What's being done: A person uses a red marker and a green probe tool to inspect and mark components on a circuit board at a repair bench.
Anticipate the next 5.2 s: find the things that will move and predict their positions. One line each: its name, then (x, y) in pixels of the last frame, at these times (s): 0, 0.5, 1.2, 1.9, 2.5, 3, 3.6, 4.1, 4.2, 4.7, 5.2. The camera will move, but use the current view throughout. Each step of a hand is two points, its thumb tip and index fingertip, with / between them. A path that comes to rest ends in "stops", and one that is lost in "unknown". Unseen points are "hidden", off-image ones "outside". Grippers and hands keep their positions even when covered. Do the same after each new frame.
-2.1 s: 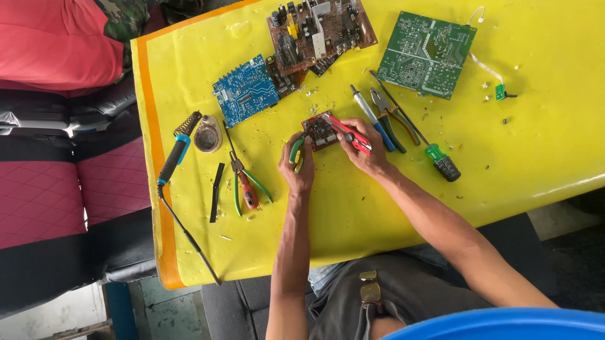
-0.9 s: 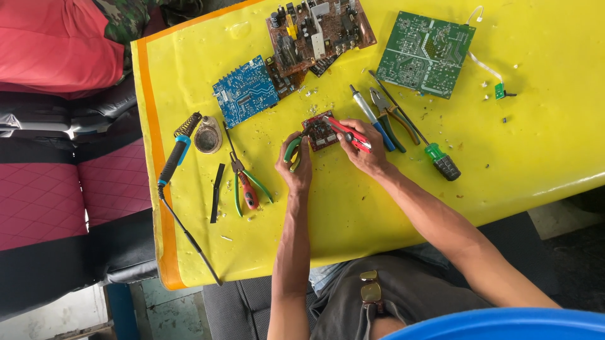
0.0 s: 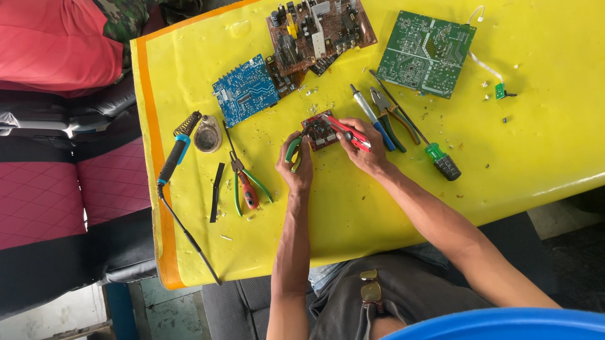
left hand: (307, 139)/(299, 133) (307, 139)/(299, 133) (308, 140)/(300, 133) (313, 139)/(306, 133) (310, 140)/(304, 133) (307, 145)/(300, 139) (309, 152)/(301, 145) (315, 148)/(306, 141) (312, 148)/(305, 140) (319, 150)/(312, 142) (317, 150)/(310, 142)
right hand: (337, 134)/(340, 123) (336, 135)/(338, 123) (337, 134)/(339, 123) (335, 136)/(337, 124) (343, 134)/(345, 123) (345, 138)/(347, 128) (345, 140)/(345, 131) (346, 142)/(346, 134) (347, 140)/(346, 132) (345, 141)/(344, 133) (341, 142)/(341, 131)

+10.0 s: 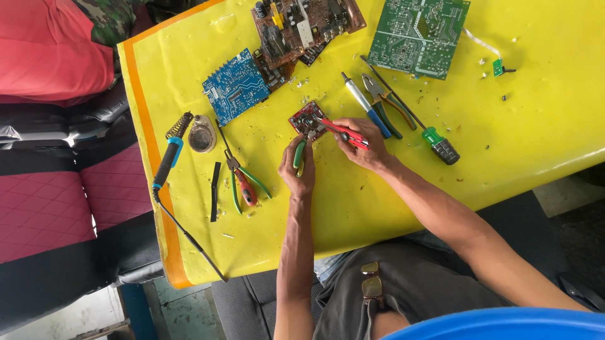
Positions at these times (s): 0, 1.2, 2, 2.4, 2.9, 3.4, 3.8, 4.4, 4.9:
red utility knife: (345, 133) (338, 143) (337, 143) (338, 141) (343, 140) (345, 143) (348, 145) (344, 150) (342, 148)
right hand: (337, 134)/(335, 123) (328, 143)/(324, 134) (328, 145)/(324, 135) (329, 143)/(325, 133) (334, 141)/(330, 132) (333, 143)/(330, 133) (335, 143)/(332, 135) (332, 150)/(328, 143) (331, 149)/(329, 142)

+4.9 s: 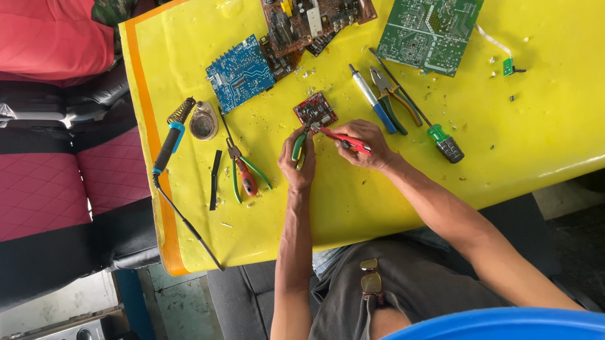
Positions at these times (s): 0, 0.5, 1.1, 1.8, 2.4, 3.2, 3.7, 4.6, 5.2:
red utility knife: (347, 141) (348, 142) (355, 133) (354, 116) (352, 124) (348, 127) stops
right hand: (335, 141)/(333, 134) (335, 142)/(333, 134) (344, 135)/(342, 126) (346, 116)/(345, 107) (344, 122)/(343, 114) (340, 128)/(337, 120) stops

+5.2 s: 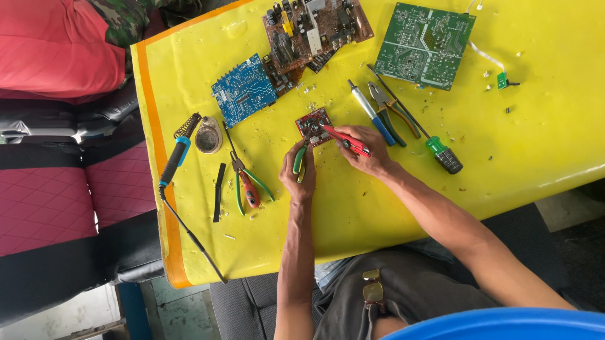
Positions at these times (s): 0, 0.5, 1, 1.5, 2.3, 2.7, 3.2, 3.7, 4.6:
red utility knife: (348, 141) (349, 139) (350, 137) (350, 136) (372, 133) (346, 137) stops
green and yellow handled cutters: (301, 159) (300, 159) (300, 158) (299, 158) (321, 146) (299, 160) stops
small red circuit board: (315, 127) (314, 127) (315, 126) (314, 127) (331, 122) (306, 130) (306, 130) (310, 128) (316, 126)
left hand: (311, 148)/(304, 142) (310, 148)/(304, 142) (310, 148)/(303, 142) (310, 147)/(303, 141) (329, 140)/(325, 130) (305, 149)/(300, 142) (307, 148)/(301, 142) stops
right hand: (336, 142)/(335, 131) (339, 141)/(338, 131) (341, 139)/(340, 128) (340, 138)/(339, 128) (360, 134)/(363, 124) (335, 138)/(335, 129) stops

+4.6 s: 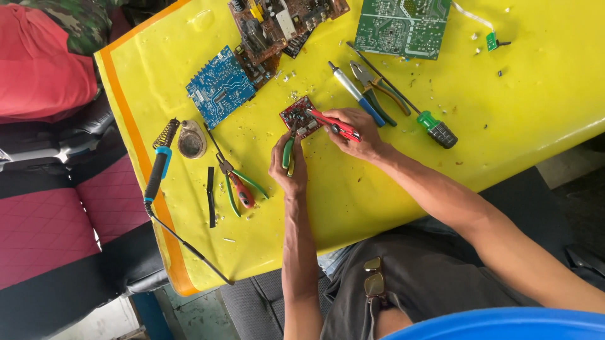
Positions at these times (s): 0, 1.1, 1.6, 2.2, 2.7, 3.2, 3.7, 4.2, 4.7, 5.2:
red utility knife: (337, 126) (335, 127) (330, 115) (329, 117) (319, 107) (324, 117) (323, 118) stops
green and yellow handled cutters: (288, 152) (287, 151) (286, 152) (285, 148) (291, 151) (279, 142) (276, 141) (280, 142) stops
left hand: (298, 139)/(290, 135) (298, 138)/(289, 133) (295, 140)/(287, 135) (296, 135)/(288, 130) (300, 137)/(292, 132) (289, 131)/(281, 124) (285, 129)/(278, 123) (290, 127)/(284, 123) stops
right hand: (326, 127)/(324, 115) (323, 130)/(320, 119) (319, 120)/(317, 107) (317, 120)/(316, 108) (310, 114)/(307, 101) (315, 121)/(313, 109) stops

